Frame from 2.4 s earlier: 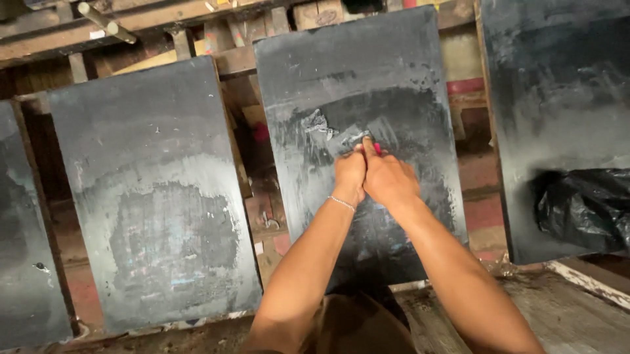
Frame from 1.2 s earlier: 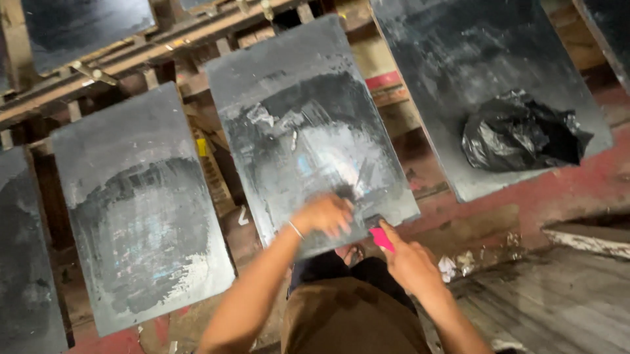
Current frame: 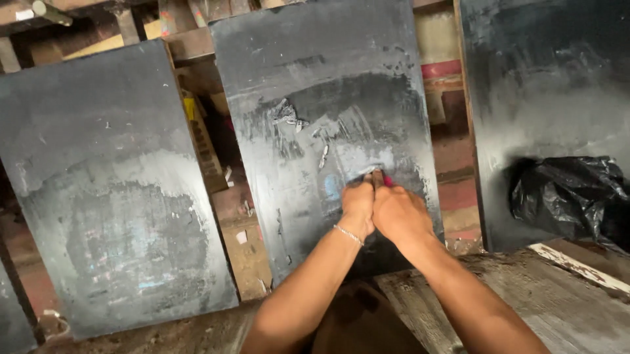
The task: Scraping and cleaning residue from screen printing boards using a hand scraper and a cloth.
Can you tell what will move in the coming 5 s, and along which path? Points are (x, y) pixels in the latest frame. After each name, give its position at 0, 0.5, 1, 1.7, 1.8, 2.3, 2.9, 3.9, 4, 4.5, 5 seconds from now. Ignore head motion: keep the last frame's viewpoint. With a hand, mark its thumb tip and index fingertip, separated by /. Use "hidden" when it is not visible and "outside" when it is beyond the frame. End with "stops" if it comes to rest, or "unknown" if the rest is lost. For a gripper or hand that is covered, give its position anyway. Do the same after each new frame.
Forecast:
scraper wrapped in pink cloth: (382, 180) (354, 128) (412, 229) (428, 254) (422, 239) (409, 188) (372, 160) (428, 231) (428, 215) (402, 144) (409, 186)
left hand: (379, 170)/(379, 178) (348, 111)/(352, 122) (322, 121)/(342, 130) (415, 245)/(425, 252) (409, 231)/(419, 241) (396, 183)/(404, 190) (356, 127)/(355, 130) (420, 222)/(421, 226) (417, 211)/(419, 215) (392, 142)/(398, 148) (344, 124)/(356, 120)
right hand: (384, 196)/(380, 201) (361, 138)/(356, 107) (412, 242)/(416, 202) (427, 282)/(424, 247) (423, 262)/(418, 235) (409, 206)/(403, 193) (381, 180)/(367, 140) (430, 266)/(430, 227) (429, 249)/(429, 211) (406, 168)/(398, 141) (413, 205)/(406, 169)

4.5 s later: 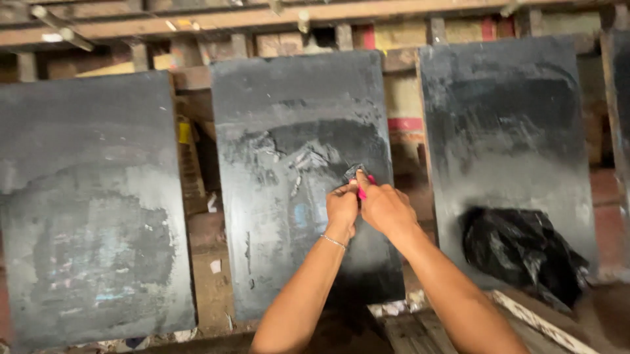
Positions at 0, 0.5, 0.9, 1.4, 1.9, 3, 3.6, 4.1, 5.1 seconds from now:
scraper wrapped in pink cloth: (365, 186) (365, 222) (401, 308) (385, 223) (375, 227) (341, 272) (335, 239) (318, 200) (364, 295)
left hand: (359, 184)/(364, 190) (315, 162)/(326, 161) (387, 295)/(386, 308) (382, 220)/(390, 226) (352, 184)/(356, 191) (334, 264)/(338, 268) (328, 232)/(334, 239) (319, 195)/(323, 205) (305, 196)/(322, 227)
right hand: (365, 206)/(361, 183) (368, 240)/(364, 206) (404, 331)/(406, 291) (391, 249)/(389, 214) (379, 241)/(378, 204) (332, 299)/(335, 270) (322, 249)/(331, 235) (306, 203)/(316, 209) (364, 310)/(363, 273)

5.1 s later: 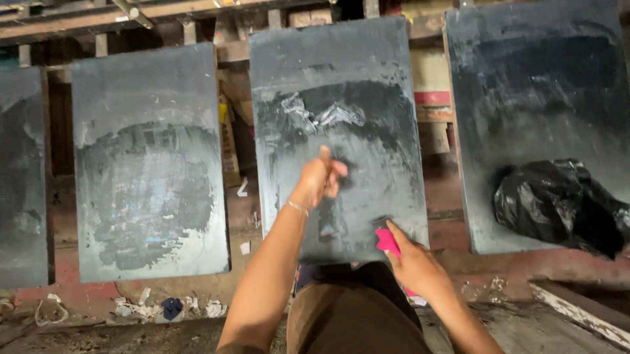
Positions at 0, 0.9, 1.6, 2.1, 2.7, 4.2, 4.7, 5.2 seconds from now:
scraper wrapped in pink cloth: (387, 240) (371, 180) (357, 153) (376, 189) (343, 260) (328, 146) (334, 180) (358, 225)
left hand: (331, 151)/(347, 181) (367, 182)/(373, 189) (353, 145)/(357, 149) (322, 108)/(324, 124) (334, 246)/(333, 262) (324, 147)/(329, 152) (328, 134)/(332, 141) (303, 116)/(301, 118)
right hand: (386, 253)/(386, 221) (361, 184)/(374, 173) (359, 166)/(359, 138) (373, 200)/(384, 166) (347, 274)/(349, 240) (312, 153)/(322, 136) (333, 195)/(341, 161) (355, 238)/(366, 206)

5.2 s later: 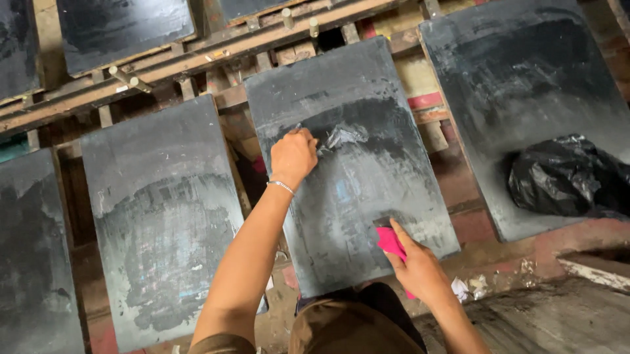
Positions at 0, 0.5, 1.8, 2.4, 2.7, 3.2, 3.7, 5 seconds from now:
scraper wrapped in pink cloth: (390, 240) (374, 289) (347, 199) (402, 280) (408, 287) (403, 260) (445, 251) (381, 234)
left hand: (313, 145)/(311, 148) (367, 283)/(376, 290) (330, 163)/(337, 166) (389, 240)/(394, 236) (396, 250)/(396, 251) (376, 223)/(378, 227) (315, 134)/(320, 138) (374, 233)/(379, 237)
right hand: (391, 254)/(393, 219) (374, 310)/(371, 274) (353, 213)/(356, 179) (399, 276)/(392, 289) (405, 283)/(399, 293) (409, 255)/(400, 255) (445, 243)/(433, 248) (365, 244)/(377, 251)

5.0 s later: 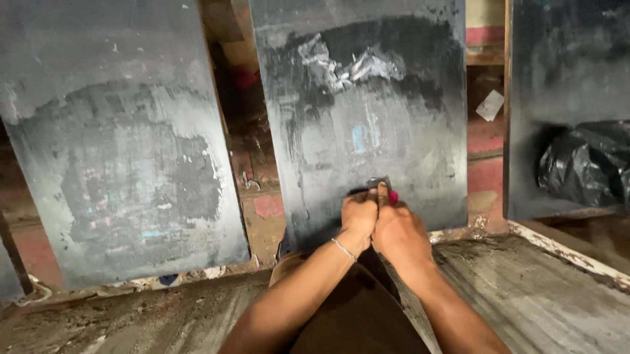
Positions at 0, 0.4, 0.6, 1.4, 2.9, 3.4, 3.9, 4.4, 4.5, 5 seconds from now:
scraper wrapped in pink cloth: (389, 196) (385, 125) (379, 116) (427, 228) (412, 128) (422, 90) (373, 81) (440, 107) (508, 133) outside
large clump of gray residue: (350, 66) (350, 66) (350, 66) (350, 66) (350, 66) (350, 66) (353, 62) (388, 87) (449, 94) outside
left hand: (378, 191)/(381, 195) (373, 117)/(377, 125) (374, 104)/(379, 110) (344, 82)/(348, 75) (388, 111)/(392, 119) (315, 49)/(307, 32) (377, 76)/(352, 33) (414, 87)/(418, 81) (482, 85)/(482, 93) outside
right hand: (375, 209)/(382, 214) (376, 134)/(378, 142) (383, 131)/(377, 94) (431, 248)/(437, 204) (421, 146)/(417, 110) (439, 99)/(423, 71) (392, 89)/(368, 66) (452, 128)/(438, 81) (508, 154)/(511, 104) outside

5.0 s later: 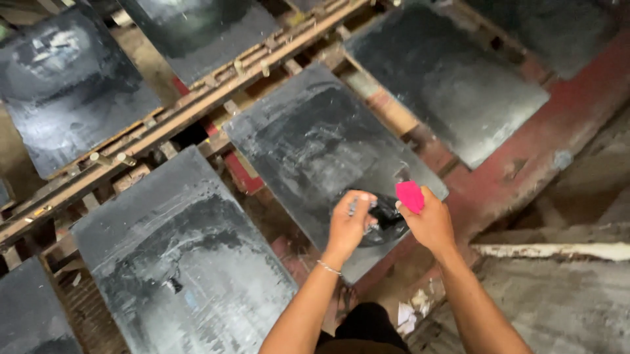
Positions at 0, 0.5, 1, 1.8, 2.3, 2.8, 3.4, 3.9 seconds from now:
scraper wrapped in pink cloth: (409, 197) (421, 191) (426, 202) (329, 243) (202, 247) (187, 266) (408, 206) (428, 205)
black plastic bag: (379, 218) (377, 216) (371, 215) (376, 206) stops
large clump of gray residue: (355, 207) (372, 209) hidden hidden hidden hidden hidden hidden
small scrap of gray residue: (174, 285) (174, 285) (174, 285) (174, 285) (166, 282) (157, 279) (361, 204) hidden
left hand: (365, 197)/(373, 200) (390, 203)/(392, 211) (376, 229)/(366, 202) (268, 257)/(271, 222) (183, 284)/(170, 276) (168, 278)/(153, 271) (362, 208)/(363, 198) (365, 216)/(369, 209)
right hand: (396, 211)/(412, 206) (403, 191)/(410, 192) (401, 203)/(410, 198) (324, 256)/(325, 221) (213, 240)/(194, 241) (205, 262)/(176, 261) (382, 224)/(409, 187) (408, 205)/(412, 198)

